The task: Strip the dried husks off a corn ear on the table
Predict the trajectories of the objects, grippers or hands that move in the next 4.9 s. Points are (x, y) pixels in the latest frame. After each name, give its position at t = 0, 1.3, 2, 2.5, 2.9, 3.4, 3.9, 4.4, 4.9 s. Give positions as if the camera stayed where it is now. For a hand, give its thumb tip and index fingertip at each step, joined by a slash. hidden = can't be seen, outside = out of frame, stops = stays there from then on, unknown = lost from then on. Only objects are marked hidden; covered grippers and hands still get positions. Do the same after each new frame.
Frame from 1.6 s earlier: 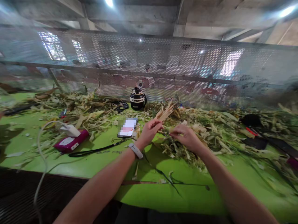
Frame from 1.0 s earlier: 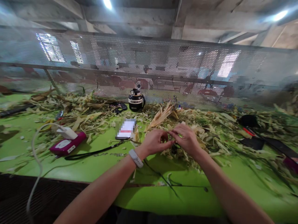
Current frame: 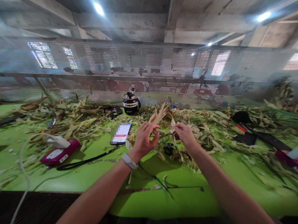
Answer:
small pale corn husk strip: (171, 127) (159, 134) (155, 127) (156, 129) (163, 134) (163, 136) (162, 131) (153, 127) (157, 128)
left hand: (159, 133)/(160, 130) (163, 133)/(163, 130) (160, 128)/(158, 136) (163, 133)/(160, 139) (159, 129)/(160, 133) (162, 133)/(161, 141) (163, 131)/(166, 137) (156, 127)/(156, 125) (161, 133)/(163, 132)
right hand: (171, 126)/(174, 130) (165, 129)/(168, 132) (165, 129)/(168, 139) (171, 125)/(173, 134) (166, 127)/(168, 138) (164, 135)/(165, 138) (163, 130)/(164, 135) (159, 137)/(161, 143) (164, 132)/(163, 133)

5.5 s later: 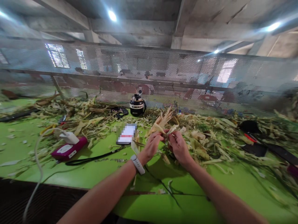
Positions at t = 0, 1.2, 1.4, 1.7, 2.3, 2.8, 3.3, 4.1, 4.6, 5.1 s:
left hand: (164, 138)/(170, 137) (165, 134)/(162, 137) (166, 138)/(167, 139) (168, 139)/(170, 137) (165, 133)/(162, 129) (167, 135)/(164, 131) (168, 135)/(166, 131) (171, 140)/(168, 135) (170, 138)/(166, 135) (165, 135)/(162, 132)
right hand: (169, 135)/(165, 134) (168, 137)/(166, 136) (169, 137)/(168, 138) (171, 134)/(171, 137) (173, 134)/(173, 138) (167, 139)/(166, 143) (171, 135)/(171, 137) (173, 134)/(173, 137) (171, 134)/(172, 138) (168, 137)/(168, 138)

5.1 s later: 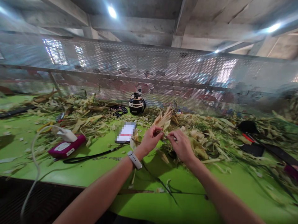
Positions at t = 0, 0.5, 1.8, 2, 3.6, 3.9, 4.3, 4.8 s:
small pale corn husk strip: (166, 128) (168, 134) (169, 131) (167, 130) (169, 130) (168, 128) (170, 132) (171, 143)
left hand: (164, 134)/(162, 131) (166, 140)/(168, 138) (167, 133)/(164, 133) (168, 135)/(166, 133) (169, 135)/(167, 134) (165, 131)/(166, 129) (166, 134)/(170, 131) (171, 145)/(173, 143)
right hand: (168, 136)/(167, 137) (169, 136)/(168, 137) (170, 133)/(173, 128) (171, 133)/(171, 131) (178, 129)/(176, 125) unknown

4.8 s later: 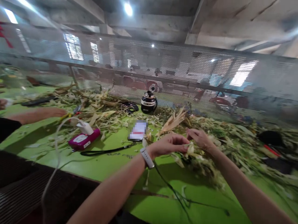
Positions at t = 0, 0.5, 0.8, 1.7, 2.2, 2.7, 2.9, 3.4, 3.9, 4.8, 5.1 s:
small pale corn husk strip: (190, 149) (189, 153) (190, 152) (187, 142) (186, 141) (182, 134) (183, 134) (181, 136) (180, 129) (180, 130) (182, 133)
left hand: (191, 151)/(191, 148) (190, 156)/(190, 155) (190, 156)/(188, 156) (190, 143)/(182, 148) (189, 144)/(182, 150) (187, 141)/(182, 139) (187, 141)/(183, 141) (187, 145)/(180, 141) (183, 137)/(182, 136) (184, 137)/(183, 136) unknown
right hand: (187, 129)/(190, 140) (187, 145)/(192, 154) (186, 137)/(194, 146) (192, 133)/(195, 147) (192, 132)/(193, 143) (184, 137)/(187, 145) (185, 136)/(187, 144) (184, 137)/(188, 146) (188, 136)/(187, 147) (176, 147)/(180, 154) (189, 136)/(187, 135)

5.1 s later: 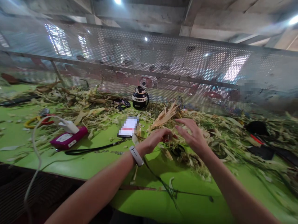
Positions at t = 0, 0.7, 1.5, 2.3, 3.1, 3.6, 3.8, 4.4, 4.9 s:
small pale corn husk strip: (170, 127) (173, 136) (172, 133) (165, 127) (166, 129) (170, 132) (171, 132) (170, 137) (171, 138)
right hand: (176, 129)/(175, 128) (174, 127)/(170, 131) (172, 129)/(177, 138) (166, 136)/(170, 143) (171, 135)/(173, 144) (174, 128)/(171, 133) (173, 130)/(171, 133) (170, 134)/(168, 135) (168, 133)/(166, 135)

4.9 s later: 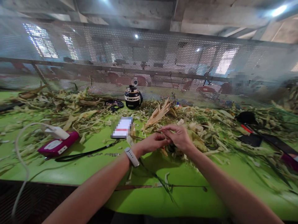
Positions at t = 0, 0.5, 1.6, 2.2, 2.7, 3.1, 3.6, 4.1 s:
small pale corn husk strip: (165, 134) (170, 134) (163, 125) (163, 126) (169, 126) (166, 127) (165, 127) (164, 124)
left hand: (173, 143)/(171, 147) (171, 139)/(171, 142) (163, 125)/(165, 129) (165, 129)/(165, 132) (169, 131)/(168, 134) (167, 129)/(164, 132) (168, 130)/(163, 137) (165, 127)/(162, 133)
right hand: (162, 130)/(160, 132) (166, 126)/(173, 133) (175, 117)/(173, 131) (168, 123)/(172, 131) (173, 121)/(172, 122) (170, 128)/(163, 122) (167, 123)/(161, 129) (167, 126)/(167, 125)

